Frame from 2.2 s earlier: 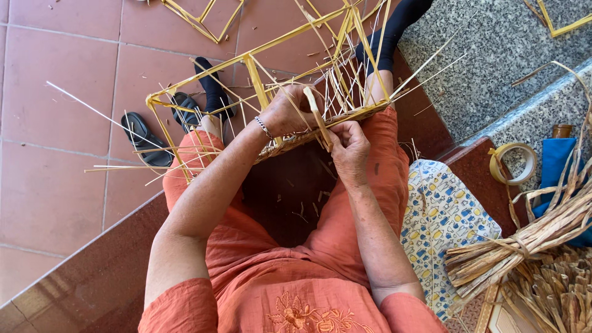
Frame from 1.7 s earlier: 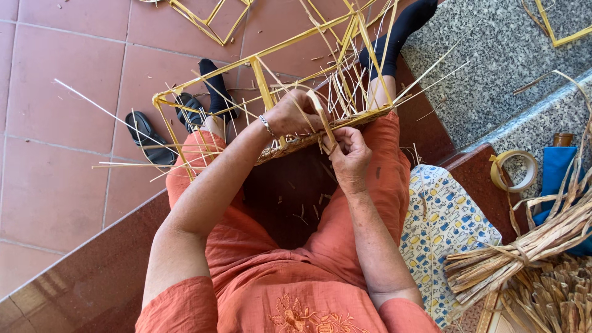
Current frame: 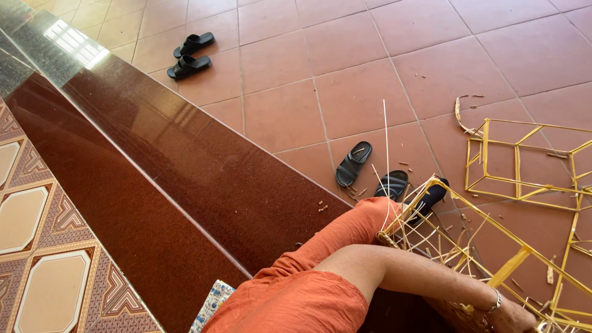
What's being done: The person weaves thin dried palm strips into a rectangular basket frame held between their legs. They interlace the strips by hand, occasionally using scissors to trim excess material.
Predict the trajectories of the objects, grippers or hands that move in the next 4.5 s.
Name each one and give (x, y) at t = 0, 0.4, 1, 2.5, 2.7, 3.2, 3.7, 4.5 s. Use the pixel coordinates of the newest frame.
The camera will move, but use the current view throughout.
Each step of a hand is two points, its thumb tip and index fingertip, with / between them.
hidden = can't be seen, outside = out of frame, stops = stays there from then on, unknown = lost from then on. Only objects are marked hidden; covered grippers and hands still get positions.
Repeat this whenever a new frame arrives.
yellow rectangular basket frame with partial weaving: hidden (495, 295) (463, 270) (464, 269) (462, 267) (463, 267) (462, 261) (456, 259)
flat dried palm weaving strip: hidden hidden outside outside outside outside (457, 329) (463, 319)

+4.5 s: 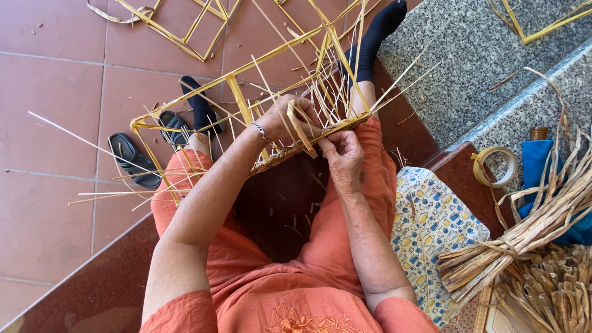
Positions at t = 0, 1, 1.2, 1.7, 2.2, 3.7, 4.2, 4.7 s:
flat dried palm weaving strip: (302, 132) (309, 128) (307, 127) (308, 133) (304, 135) (355, 182) (349, 196) (340, 177)
left hand: (318, 134)/(313, 126) (319, 131)/(317, 128) (318, 129)/(315, 128) (316, 132)/(314, 128) (313, 134)/(318, 129) (311, 126)/(314, 130) (310, 129)/(311, 133) (304, 113)/(315, 104)
right hand: (321, 138)/(329, 138) (322, 140)/(328, 137) (320, 136)/(329, 135) (317, 141)/(326, 136) (318, 143)/(329, 138) (323, 149)/(332, 147) (313, 164)/(321, 172) (351, 194)/(345, 183)

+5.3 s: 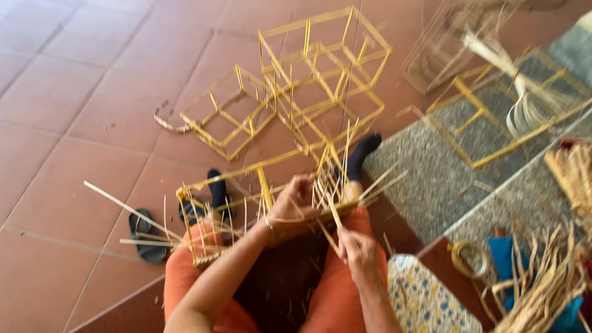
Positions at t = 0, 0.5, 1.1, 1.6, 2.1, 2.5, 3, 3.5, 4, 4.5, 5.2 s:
flat dried palm weaving strip: (336, 218) (305, 214) (304, 215) (314, 216) (321, 235) (352, 279) (332, 255) (313, 240) (320, 244) (367, 250) (311, 214)
left hand: (320, 211)/(314, 183) (311, 213)/(312, 206) (314, 217)/(311, 212) (316, 217)/(316, 210) (314, 212)/(316, 213) (304, 220)/(317, 217) (311, 231)/(316, 213) (311, 225)/(311, 220) (309, 222)/(308, 220) (296, 218)/(306, 205) (313, 211)/(314, 204)
right hand: (345, 232)/(348, 256) (341, 221)/(336, 222) (316, 225)/(322, 225) (315, 225)/(322, 223) (335, 256)/(336, 258) (389, 330)/(390, 330) (317, 235)/(317, 234) (310, 241)/(314, 240) (322, 255)/(323, 252) (384, 267)/(375, 258) (336, 218)/(331, 224)

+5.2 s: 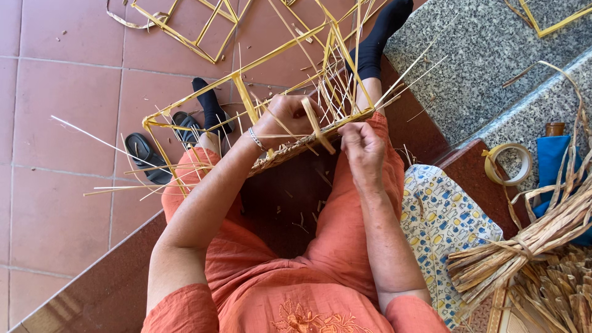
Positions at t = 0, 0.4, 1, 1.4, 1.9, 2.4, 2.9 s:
flat dried palm weaving strip: (316, 128) (319, 118) (324, 120) (336, 131) (358, 166) (344, 150) (350, 147)
left hand: (319, 123)/(320, 115) (323, 129)/(322, 120) (325, 127)/(324, 119) (325, 127)/(323, 125) (319, 127)/(325, 125) (320, 139)/(320, 130) (328, 133)/(327, 128)
right hand: (346, 129)/(341, 136) (323, 137)/(332, 135) (323, 135)/(331, 132) (322, 138)/(330, 133) (391, 196)/(391, 198) (341, 148)/(349, 146) (362, 152)/(364, 153)

